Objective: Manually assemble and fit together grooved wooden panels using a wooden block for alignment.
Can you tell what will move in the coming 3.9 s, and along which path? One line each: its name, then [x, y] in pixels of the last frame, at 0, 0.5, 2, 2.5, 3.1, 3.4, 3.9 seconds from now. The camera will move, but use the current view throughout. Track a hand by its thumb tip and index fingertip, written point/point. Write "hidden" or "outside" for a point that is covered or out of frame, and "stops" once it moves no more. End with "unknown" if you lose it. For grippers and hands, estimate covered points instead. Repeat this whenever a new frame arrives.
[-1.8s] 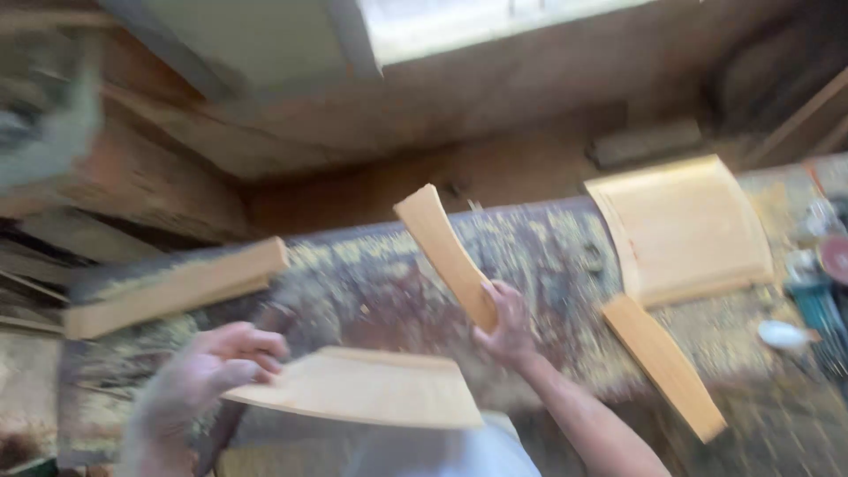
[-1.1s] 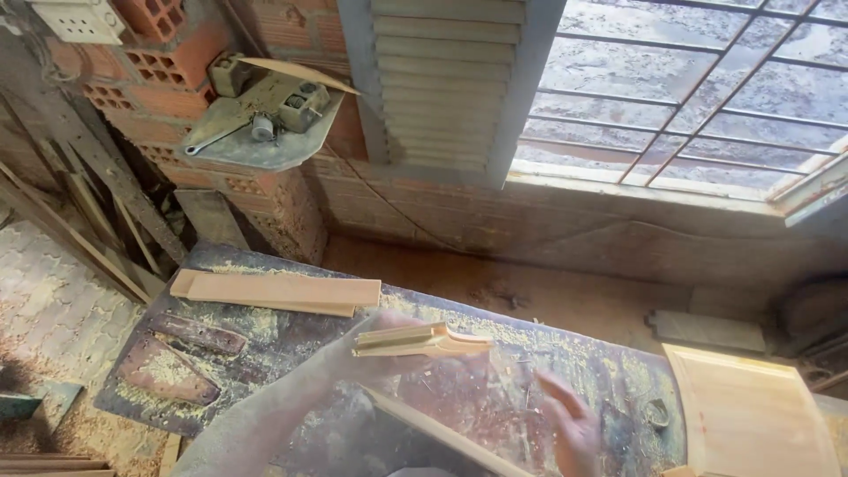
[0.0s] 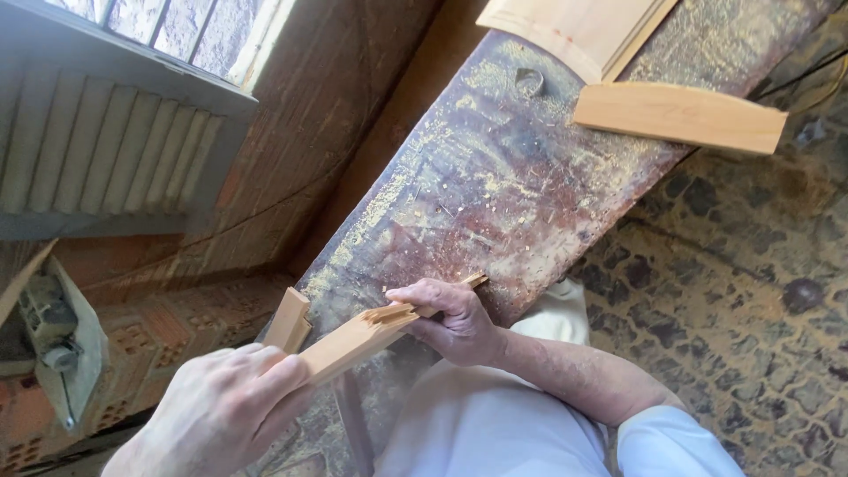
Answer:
raised wooden door panel: [398, 326] [414, 306] [438, 248] [364, 316] [371, 286] [325, 280] [310, 329]
curved grooved wooden rail: [325, 355] [321, 371] [315, 358] [313, 315] [326, 269] [351, 216] [360, 204]
left hand: [308, 401]/[291, 391] [293, 417]/[277, 410] [286, 409]/[279, 386] [325, 258]/[277, 217] [287, 236]/[278, 247] [198, 320]/[227, 328] [345, 336]/[340, 326]
right hand: [405, 325]/[394, 296] [408, 328]/[398, 289] [409, 299]/[387, 238] [399, 293]/[382, 264] [433, 229]/[421, 212] [458, 150]/[430, 155] [386, 222]/[382, 205]

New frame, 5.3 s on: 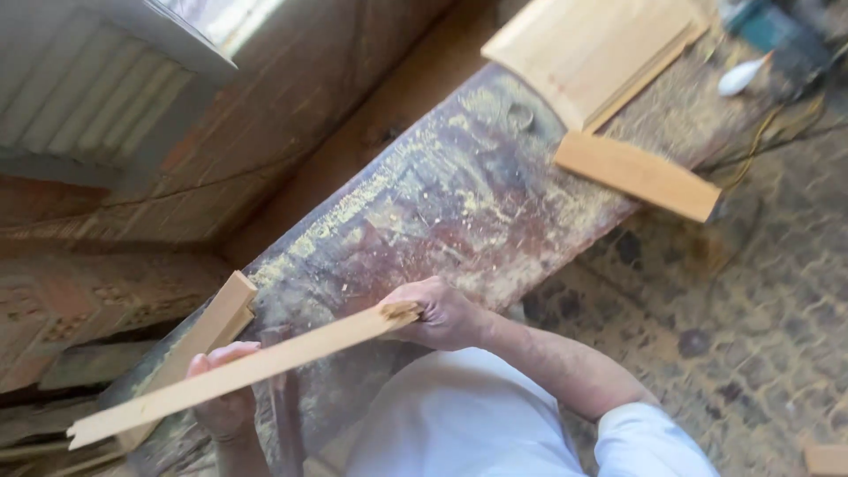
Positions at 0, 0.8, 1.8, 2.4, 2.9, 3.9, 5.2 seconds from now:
raised wooden door panel: [298, 366] [328, 309] [309, 344] [279, 309] [230, 376] hidden [317, 303]
curved grooved wooden rail: [245, 374] [275, 356] [343, 244] [303, 212] [267, 270] [229, 339] [320, 231]
long reddish-brown wooden block: [285, 417] [285, 417] [285, 417] [42, 423] outside [194, 390] outside
left hand: [230, 362]/[223, 347] [278, 390]/[270, 359] [279, 349]/[281, 348] [101, 440]/[89, 402] [61, 415]/[53, 349] [202, 471]/[164, 442] outside
right hand: [387, 333]/[380, 313] [586, 189]/[492, 139] [436, 244]/[435, 214] [415, 197]/[399, 185] [360, 252]/[331, 220] [359, 332]/[347, 310] [445, 268]/[437, 257]

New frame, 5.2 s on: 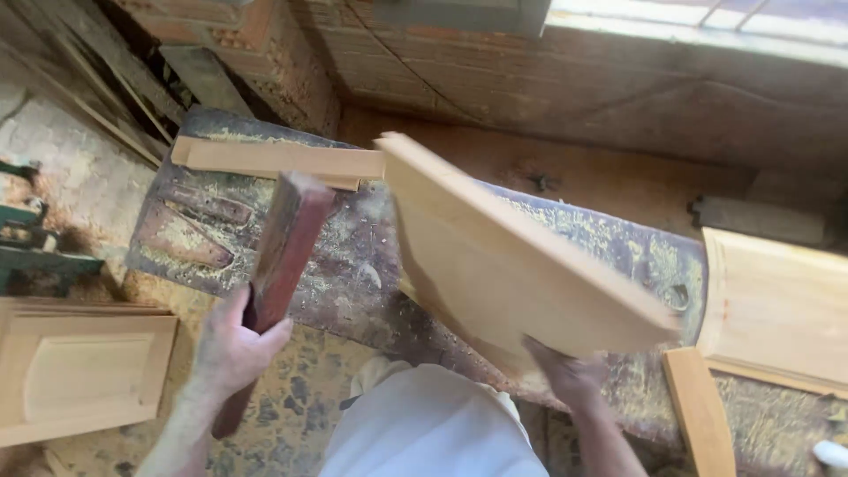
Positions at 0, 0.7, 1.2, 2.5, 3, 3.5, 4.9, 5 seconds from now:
raised wooden door panel: [484, 291] [578, 333] [575, 328] [386, 265] [386, 265] [386, 265] [517, 334] [511, 353]
curved grooved wooden rail: [523, 238] [542, 266] [539, 266] [416, 241] [416, 241] [416, 241] [481, 251] [484, 254]
long reddish-brown wooden block: [269, 298] [357, 383] [353, 360] [232, 328] [226, 348] [230, 328] [315, 305] [315, 305]
straight grooved wooden stile: [281, 159] [281, 159] [281, 159] [279, 220] [276, 248] [204, 218] [211, 225] [211, 225]
left hand: [290, 324]/[267, 306] [367, 402]/[356, 387] [362, 377]/[358, 355] [235, 345]/[237, 339] [226, 369]/[229, 362] [236, 332]/[242, 324] [474, 265]/[457, 259] [484, 272]/[476, 262]
right hand: [530, 342]/[535, 328] [626, 308]/[638, 304] [605, 306]/[632, 283] [367, 251]/[365, 233] [364, 283]/[370, 272] [309, 262]/[309, 235] outside outside

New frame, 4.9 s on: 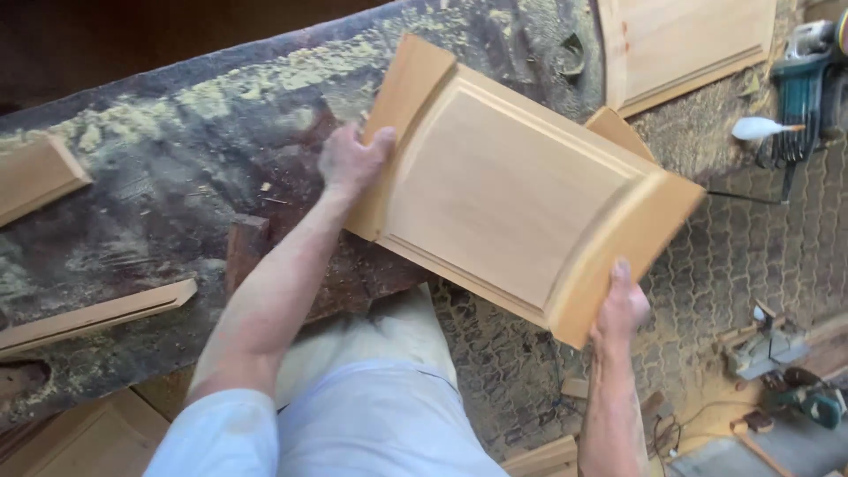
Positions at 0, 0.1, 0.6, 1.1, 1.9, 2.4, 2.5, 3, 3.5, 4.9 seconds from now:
raised wooden door panel: [510, 199] [520, 227] [230, 475] outside outside outside outside outside outside outside
curved grooved wooden rail: [401, 119] [408, 122] [106, 330] outside outside outside outside outside outside outside
straight grooved wooden stile: [73, 322] [73, 322] [73, 322] hidden hidden hidden hidden hidden hidden [47, 262]
left hand: [396, 135]/[371, 138] [417, 139]/[396, 129] [121, 383]/[110, 348] outside outside outside outside outside outside outside
right hand: [623, 270]/[613, 271] [642, 302]/[634, 299] [514, 364]/[516, 326] [196, 266]/[202, 244] [106, 339]/[149, 259] [205, 285]/[200, 262] [213, 282]/[207, 258] [232, 268]/[220, 250] [96, 329]/[104, 297] [197, 249]/[194, 212]

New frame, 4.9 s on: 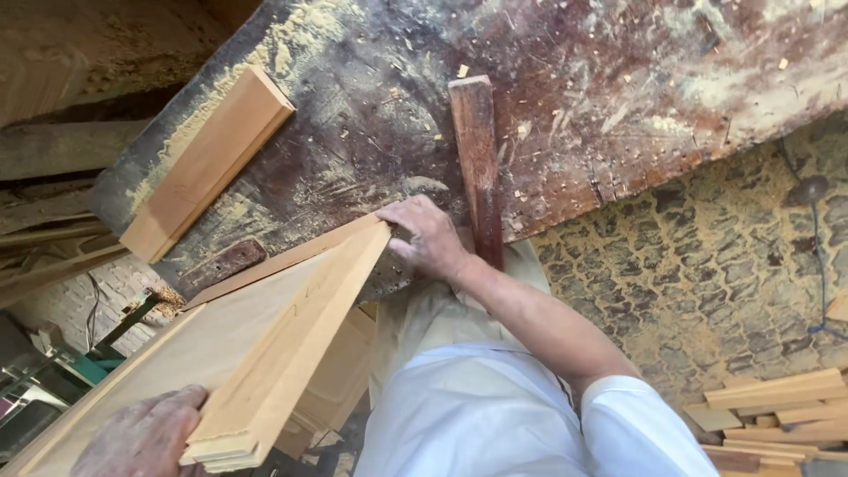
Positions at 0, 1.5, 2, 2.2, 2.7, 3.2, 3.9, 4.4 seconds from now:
raised wooden door panel: [199, 347] outside [79, 435] [90, 413] [134, 375] [109, 355] [143, 338] [165, 347]
curved grooved wooden rail: [106, 391] outside outside outside outside outside [23, 409] outside
left hand: [206, 459]/[194, 400] [204, 381]/[168, 383] [276, 470]/[103, 391] [356, 404]/[290, 334] [193, 375]/[146, 351] [209, 359]/[160, 343] [201, 395]/[124, 364] [144, 402]/[80, 391]
right hand: [388, 242]/[382, 206] [279, 332]/[254, 308] [294, 319]/[270, 288] [303, 285]/[289, 256] [308, 295]/[284, 264] [319, 232]/[327, 219] [355, 233]/[377, 197] [332, 236]/[343, 217]

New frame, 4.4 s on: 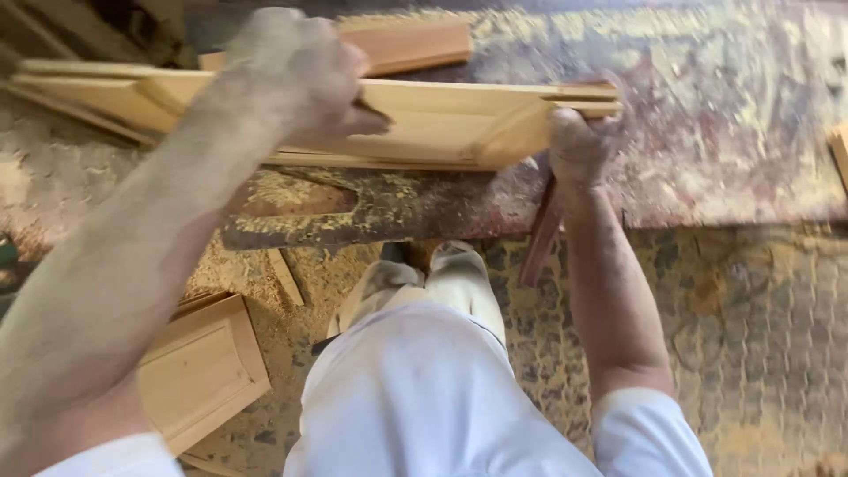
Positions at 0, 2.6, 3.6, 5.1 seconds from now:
raised wooden door panel: [371, 126] [313, 112] [365, 154] [551, 158]
curved grooved wooden rail: [113, 99] [67, 74] [321, 96] hidden
straight grooved wooden stile: [358, 163] [358, 163] [415, 135] [585, 168]
left hand: [375, 140]/[311, 105] [270, 98]/[246, 55] [405, 260]/[394, 240] unknown
right hand: [561, 102]/[562, 100] [479, 100]/[497, 48] [471, 189]/[492, 161] [547, 159]/[546, 138]

